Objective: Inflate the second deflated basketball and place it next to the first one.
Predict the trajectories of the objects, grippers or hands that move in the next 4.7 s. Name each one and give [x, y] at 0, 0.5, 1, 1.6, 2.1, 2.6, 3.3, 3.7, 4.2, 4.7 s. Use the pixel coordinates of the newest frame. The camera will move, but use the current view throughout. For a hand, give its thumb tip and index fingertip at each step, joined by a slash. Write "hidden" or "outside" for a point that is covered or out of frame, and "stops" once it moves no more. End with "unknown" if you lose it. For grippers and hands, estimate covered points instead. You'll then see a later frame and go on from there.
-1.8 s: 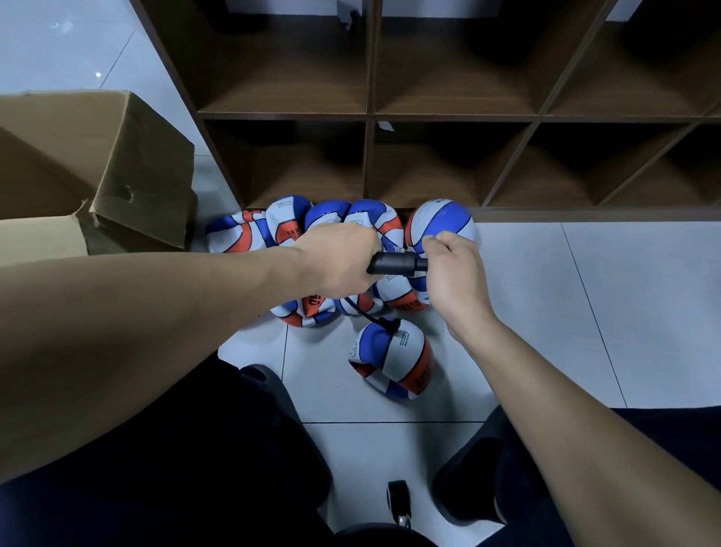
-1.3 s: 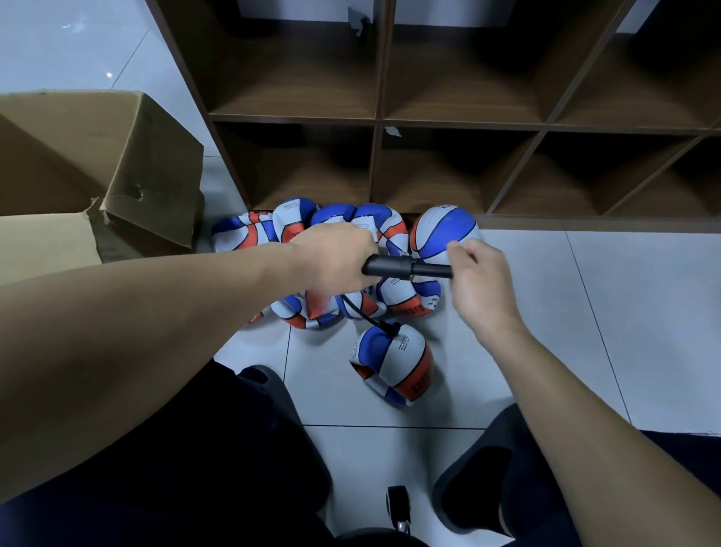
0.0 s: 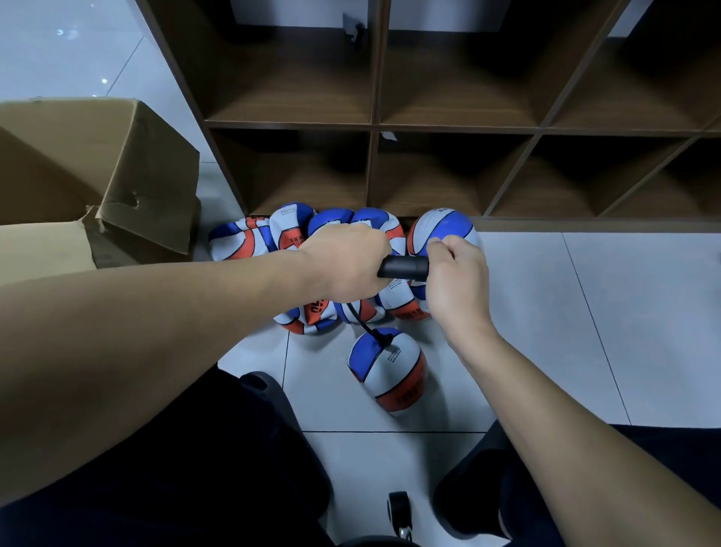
left hand: [384, 268]/[368, 274] [362, 269]/[349, 272] [366, 268]/[360, 274] [361, 267]/[352, 273] [364, 262]/[358, 269] [374, 266]/[371, 270] [369, 258]/[353, 263] [370, 260]/[366, 265] [381, 263]/[369, 269] [361, 265]/[352, 270]
right hand: [438, 248]/[448, 269] [488, 258]/[502, 277] [439, 258]/[453, 275] [465, 253]/[475, 271] [464, 253]/[478, 264] [437, 253]/[444, 270] [484, 257]/[502, 262] [456, 253]/[469, 264] [444, 244]/[454, 262] [482, 264]/[497, 276]

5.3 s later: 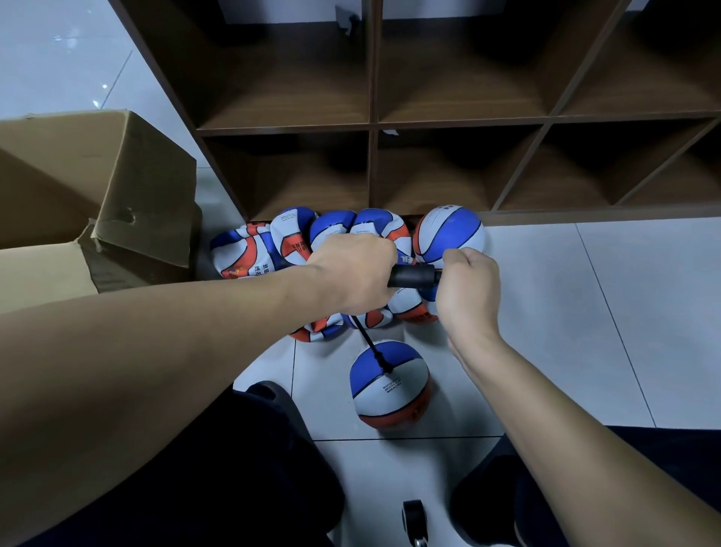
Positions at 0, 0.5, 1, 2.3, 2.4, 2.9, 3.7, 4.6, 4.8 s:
black hand air pump: [402, 276] [397, 274] [391, 278] [397, 267] [396, 266] [393, 276] [390, 267] [404, 286] [408, 276]
left hand: [386, 275]/[378, 278] [394, 277]/[373, 284] [372, 278]/[361, 284] [380, 275]/[365, 280] [381, 273]/[365, 276] [379, 274]/[366, 281] [373, 271]/[358, 274] [388, 286]/[381, 290] [394, 279]/[379, 288]
right hand: [451, 263]/[461, 277] [451, 257]/[462, 276] [489, 271]/[509, 285] [509, 258]/[525, 264] [512, 260]/[528, 264] [452, 267]/[462, 281] [500, 257]/[520, 264] [445, 259]/[444, 286] [458, 252]/[470, 274]

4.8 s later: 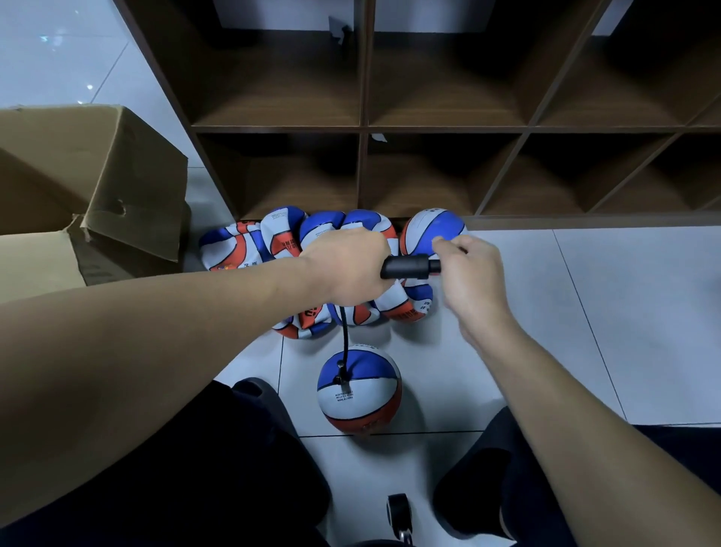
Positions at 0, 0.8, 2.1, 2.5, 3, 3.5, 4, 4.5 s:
black hand air pump: [395, 267] [391, 270] [387, 280] [395, 279] [377, 263] [383, 274] [391, 258] [379, 261]
left hand: [382, 271]/[368, 279] [368, 270]/[362, 275] [362, 276]/[362, 279] [374, 277]/[372, 280] [362, 269]/[347, 270] [359, 274]/[358, 282] [376, 263]/[363, 270] [359, 267]/[348, 271]
right hand: [443, 245]/[454, 265] [444, 255]/[450, 274] [440, 271]/[446, 285] [431, 258]/[421, 276] [483, 255]/[492, 272] [434, 253]/[443, 276] [438, 234]/[438, 254] [470, 242]/[481, 262]

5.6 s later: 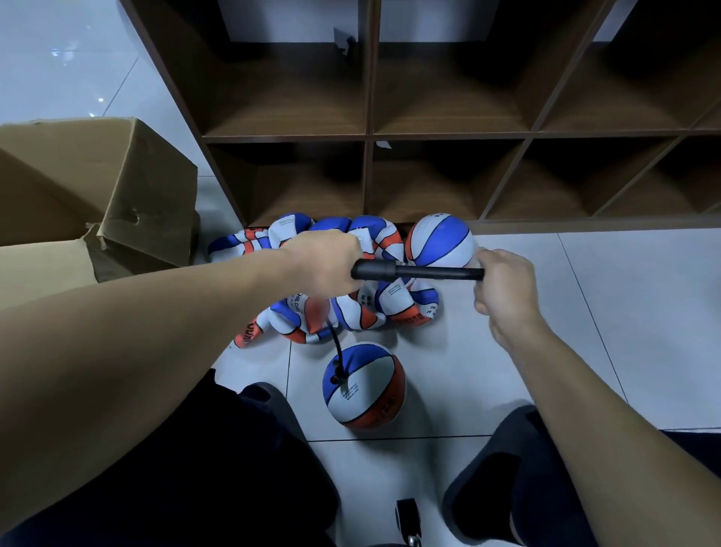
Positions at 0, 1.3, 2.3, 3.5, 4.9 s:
black hand air pump: [375, 271] [384, 272] [398, 284] [390, 277] [318, 294]
blue, white and red basketball: [364, 386] [364, 386] [364, 386] [364, 386] [354, 370]
left hand: [356, 275]/[345, 280] [365, 278]/[352, 282] [373, 279]/[373, 283] [371, 275]/[366, 280] [310, 313]/[295, 309]
right hand: [479, 260]/[495, 271] [481, 250]/[491, 271] [431, 263]/[432, 287] [427, 245]/[433, 273] [360, 409]/[361, 335]

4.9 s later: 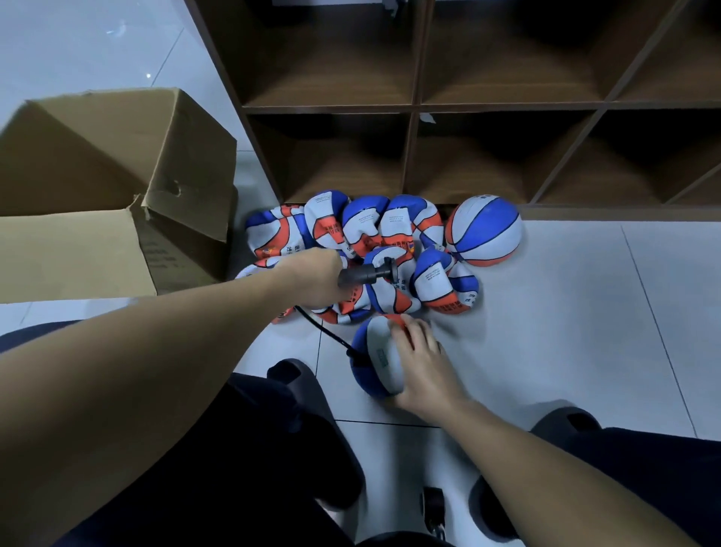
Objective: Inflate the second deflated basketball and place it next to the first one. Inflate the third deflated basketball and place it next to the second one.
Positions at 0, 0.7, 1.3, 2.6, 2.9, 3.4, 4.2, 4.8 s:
black hand air pump: [354, 275] [409, 321] [419, 319] [429, 229] [420, 214] [399, 207] [397, 234] [422, 195]
blue, white and red basketball: [389, 356] [438, 360] [439, 360] [566, 220] [567, 220] [559, 227] stops
blue, white and red basketball: [445, 281] [445, 281] [445, 281] [445, 281] [445, 281] [438, 276] [453, 305] [456, 280]
left hand: [344, 293]/[330, 288] [411, 345]/[394, 342] [415, 334]/[406, 331] [429, 245]/[422, 236] [420, 231]/[409, 220] [390, 227]/[384, 216] [385, 253]/[379, 242] [426, 227]/[415, 213]
right hand: [390, 395]/[396, 319] [428, 393]/[448, 315] [412, 389]/[448, 315] [549, 250]/[573, 193] [550, 240]/[581, 190] [424, 284]/[443, 280] [462, 281]/[467, 270] [440, 284]/[463, 231]

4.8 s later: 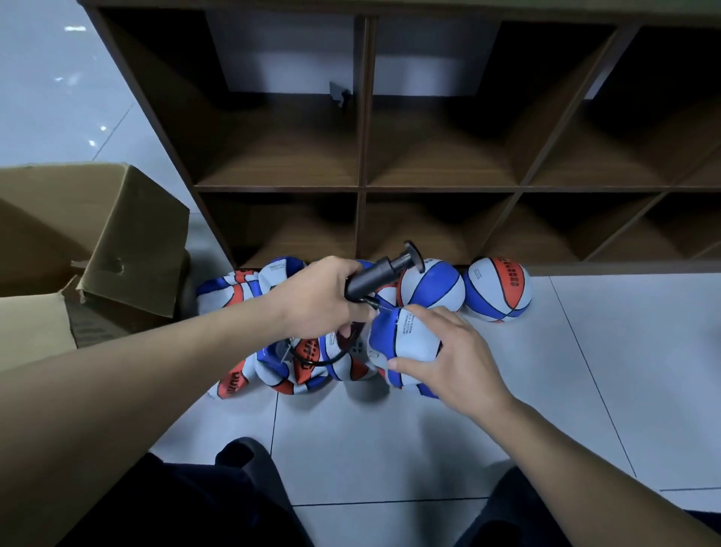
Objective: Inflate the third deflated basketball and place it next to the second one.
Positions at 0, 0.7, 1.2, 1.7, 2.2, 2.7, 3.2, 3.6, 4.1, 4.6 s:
black hand air pump: [367, 281] [353, 305] [355, 304] [357, 305] [362, 311] [368, 322] [359, 330] [373, 362] [361, 362] [351, 352]
blue, white and red basketball: [408, 350] [393, 369] [393, 372] [390, 373] [391, 376] [392, 386] [394, 393] [406, 424] [378, 438] [378, 438]
left hand: [372, 311]/[361, 298] [354, 335]/[337, 327] [353, 332]/[344, 324] [355, 333]/[349, 322] [362, 336]/[354, 329] [364, 353]/[354, 346] [360, 359]/[344, 350] [375, 378]/[356, 370] [357, 373]/[342, 368] [349, 367]/[330, 366]
right hand: [390, 364]/[408, 308] [377, 364]/[392, 326] [377, 361]/[393, 325] [379, 360]/[394, 326] [379, 359]/[394, 329] [378, 368]/[388, 335] [385, 377]/[388, 353] [403, 426]/[420, 419] [423, 336]/[414, 363] [421, 330]/[425, 356]

